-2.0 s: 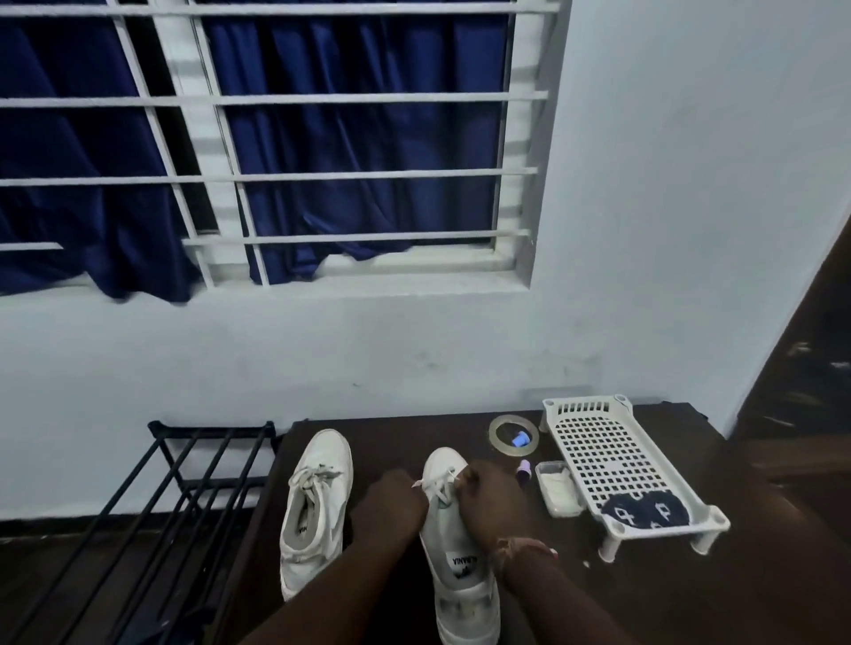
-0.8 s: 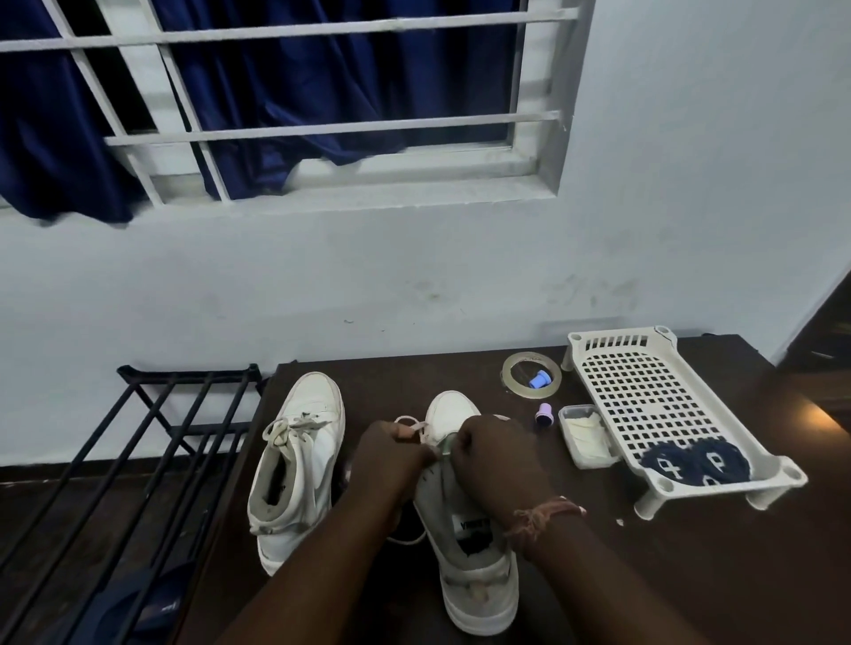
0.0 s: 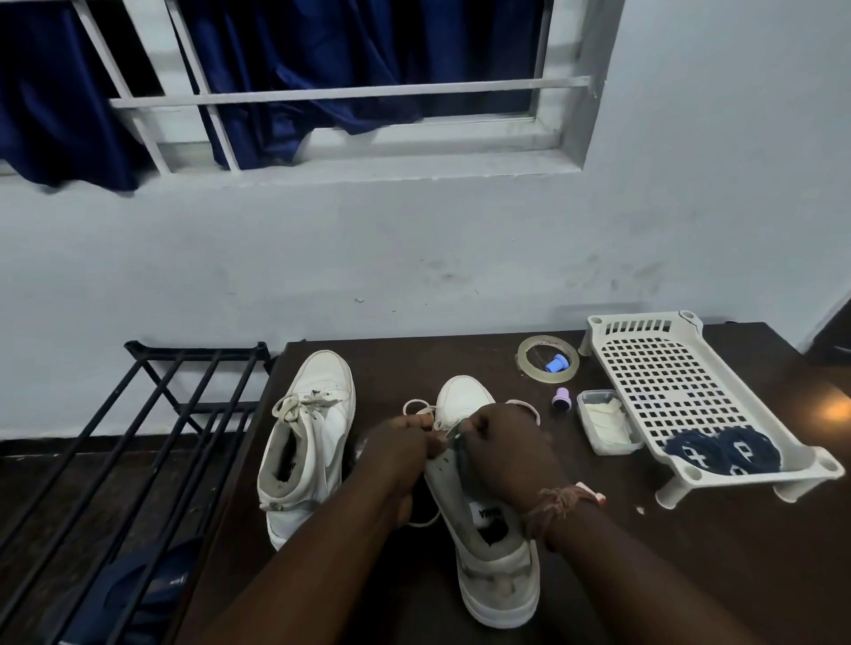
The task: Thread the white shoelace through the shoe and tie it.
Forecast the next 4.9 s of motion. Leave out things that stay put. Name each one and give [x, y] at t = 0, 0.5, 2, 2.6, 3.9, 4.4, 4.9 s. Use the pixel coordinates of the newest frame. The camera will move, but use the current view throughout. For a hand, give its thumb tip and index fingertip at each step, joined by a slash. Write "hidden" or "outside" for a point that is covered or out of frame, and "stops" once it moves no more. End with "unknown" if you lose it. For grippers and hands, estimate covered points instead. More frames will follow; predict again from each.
white shoelace: [425, 418] [432, 413] [429, 451] [418, 459] [407, 453] [422, 447] [413, 510]
left hand: [445, 448]/[451, 428] [446, 447]/[465, 426] [428, 482]/[426, 493] [418, 415]/[405, 460] [416, 361]/[408, 389] [393, 344]/[407, 326] [469, 395]/[483, 363]
right hand: [469, 424]/[472, 449] [475, 436]/[468, 432] [515, 446]/[515, 430] [500, 439]/[516, 442] [497, 406]/[499, 406] [444, 356]/[435, 399] [466, 380]/[471, 411]

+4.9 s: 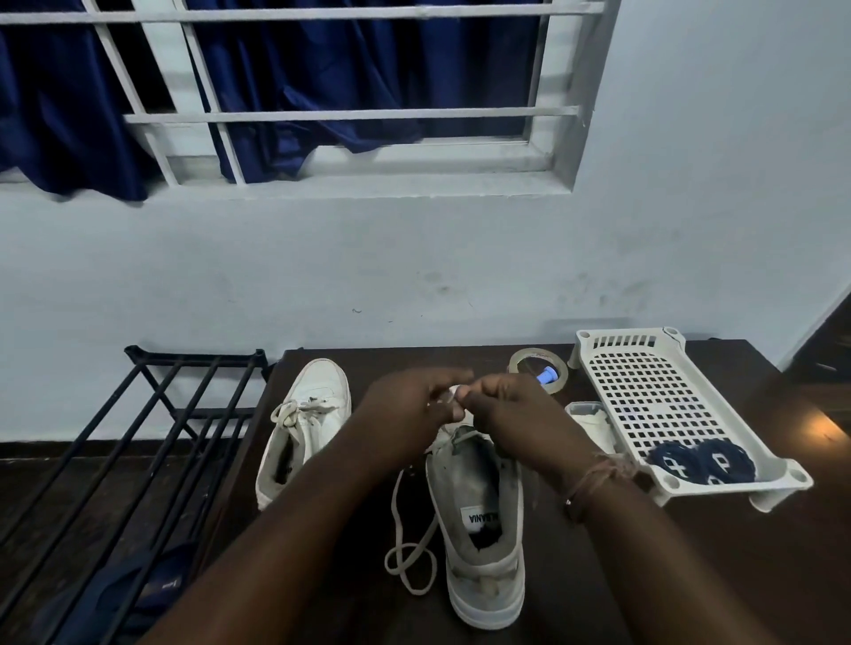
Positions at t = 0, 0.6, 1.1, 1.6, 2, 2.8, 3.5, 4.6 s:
white shoelace: [406, 512] [410, 530] [420, 565] [418, 573] [418, 573] [498, 433] [446, 438] [464, 438]
left hand: [461, 404]/[474, 374] [454, 405]/[457, 369] [464, 425]/[467, 431] [479, 440]/[474, 445] [479, 446]/[454, 459] [463, 447]/[423, 427] [453, 452]/[442, 476] [432, 428]/[428, 452]
right hand: [458, 389]/[462, 419] [500, 412]/[490, 407] [493, 442]/[505, 457] [503, 463]/[494, 461] [499, 452]/[496, 448] [582, 368]/[569, 366] [520, 413]/[536, 436] [517, 445]/[505, 443]

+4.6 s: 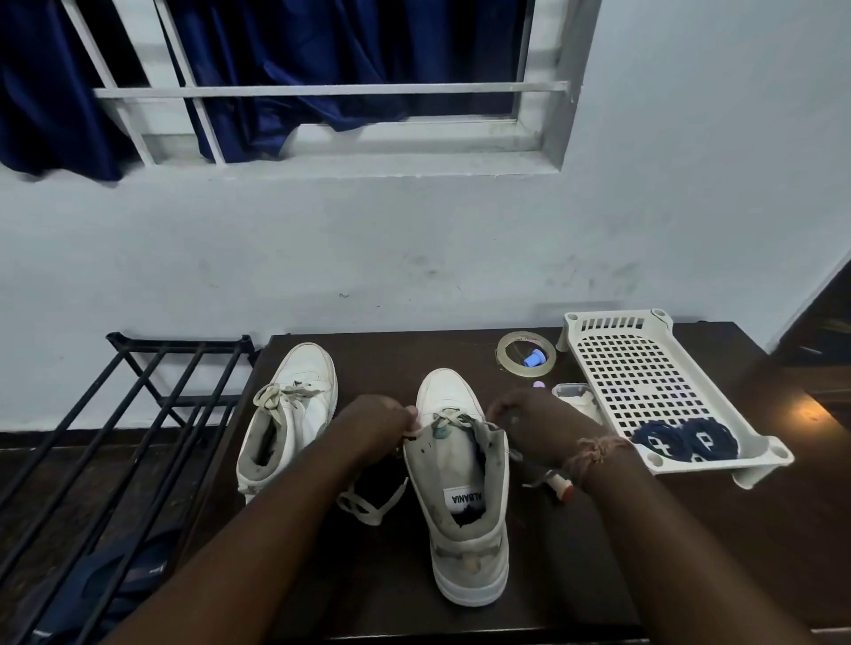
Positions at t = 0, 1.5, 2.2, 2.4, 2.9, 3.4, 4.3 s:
white shoelace: [449, 419] [511, 398] [500, 388] [480, 422] [457, 401] [452, 413] [437, 424]
left hand: [417, 409]/[413, 434] [509, 424]/[492, 413] [470, 384]/[466, 384] [456, 377]/[459, 386] [450, 371]/[437, 386] [429, 447]/[438, 445] [426, 447]/[441, 444]
right hand: [502, 426]/[490, 424] [519, 372]/[499, 358] [523, 354]/[505, 343] [502, 363]/[483, 354] [479, 379]/[459, 377] [456, 406]/[444, 402] [453, 418]/[447, 431]

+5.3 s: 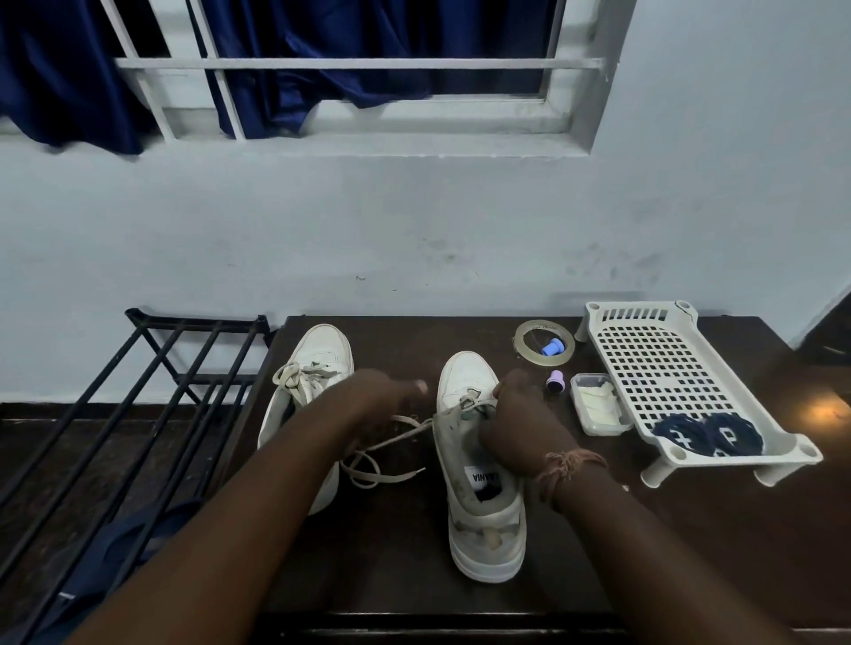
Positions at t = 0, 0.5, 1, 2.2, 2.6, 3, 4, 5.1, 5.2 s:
white shoelace: [406, 432] [411, 425] [421, 387] [466, 404] [419, 450] [433, 386] [465, 398] [489, 406] [490, 406]
left hand: [420, 391]/[408, 417] [414, 347]/[415, 380] [417, 332]/[422, 354] [439, 415]/[428, 395] [432, 356]/[431, 362] [410, 312]/[428, 297] [471, 378]/[479, 373] [479, 403]/[475, 410] [479, 405]/[478, 411]
right hand: [492, 426]/[500, 398] [496, 421]/[502, 400] [499, 425]/[504, 399] [499, 415]/[505, 396] [485, 341]/[492, 371] [455, 356]/[444, 380] [483, 371]/[489, 373] [507, 414]/[508, 418] [514, 418]/[510, 417]

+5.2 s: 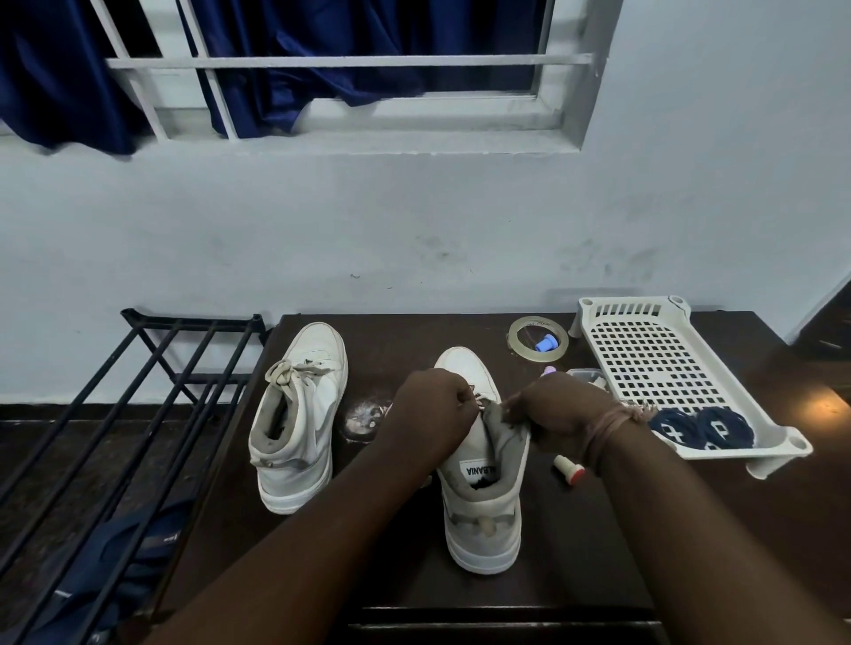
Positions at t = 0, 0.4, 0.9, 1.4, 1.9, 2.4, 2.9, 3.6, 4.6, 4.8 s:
white shoelace: [481, 402] [484, 404] [480, 401] [457, 400] [471, 402] [464, 402] [480, 401] [515, 424] [503, 395] [468, 391]
left hand: [470, 401]/[469, 407] [479, 401]/[470, 416] [485, 404]/[484, 400] [462, 417]/[431, 416] [464, 418]/[420, 404] [466, 418]/[420, 406] [456, 415]/[436, 412] [433, 389]/[425, 417] [459, 410]/[444, 427] [443, 420]/[448, 424]
right hand: [505, 414]/[502, 413] [509, 420]/[498, 417] [494, 410]/[490, 415] [515, 410]/[506, 416] [497, 385]/[537, 414] [514, 401]/[515, 403] [515, 404]/[518, 405] [532, 397]/[519, 390] [521, 370]/[509, 373] [484, 373]/[477, 383]

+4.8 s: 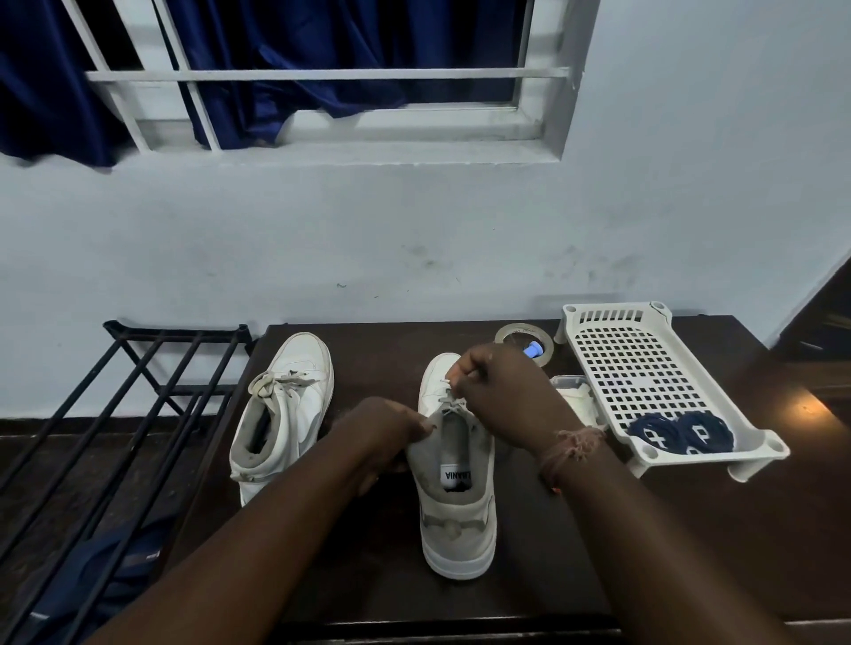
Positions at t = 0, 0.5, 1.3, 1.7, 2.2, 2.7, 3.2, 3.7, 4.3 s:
white shoelace: [451, 400] [434, 414] [418, 404] [396, 434] [402, 427] [393, 430] [395, 459] [401, 402] [404, 341]
left hand: [427, 430]/[432, 433] [430, 430]/[434, 433] [387, 393]/[400, 395] [409, 446]/[401, 467] [420, 419]/[398, 437] [382, 361]/[377, 378] [415, 407]/[400, 427] [408, 316]/[431, 304] [340, 326]/[334, 315]
right hand: [467, 382]/[460, 393] [445, 413]/[444, 426] [462, 430]/[492, 406] [470, 427]/[496, 408] unknown

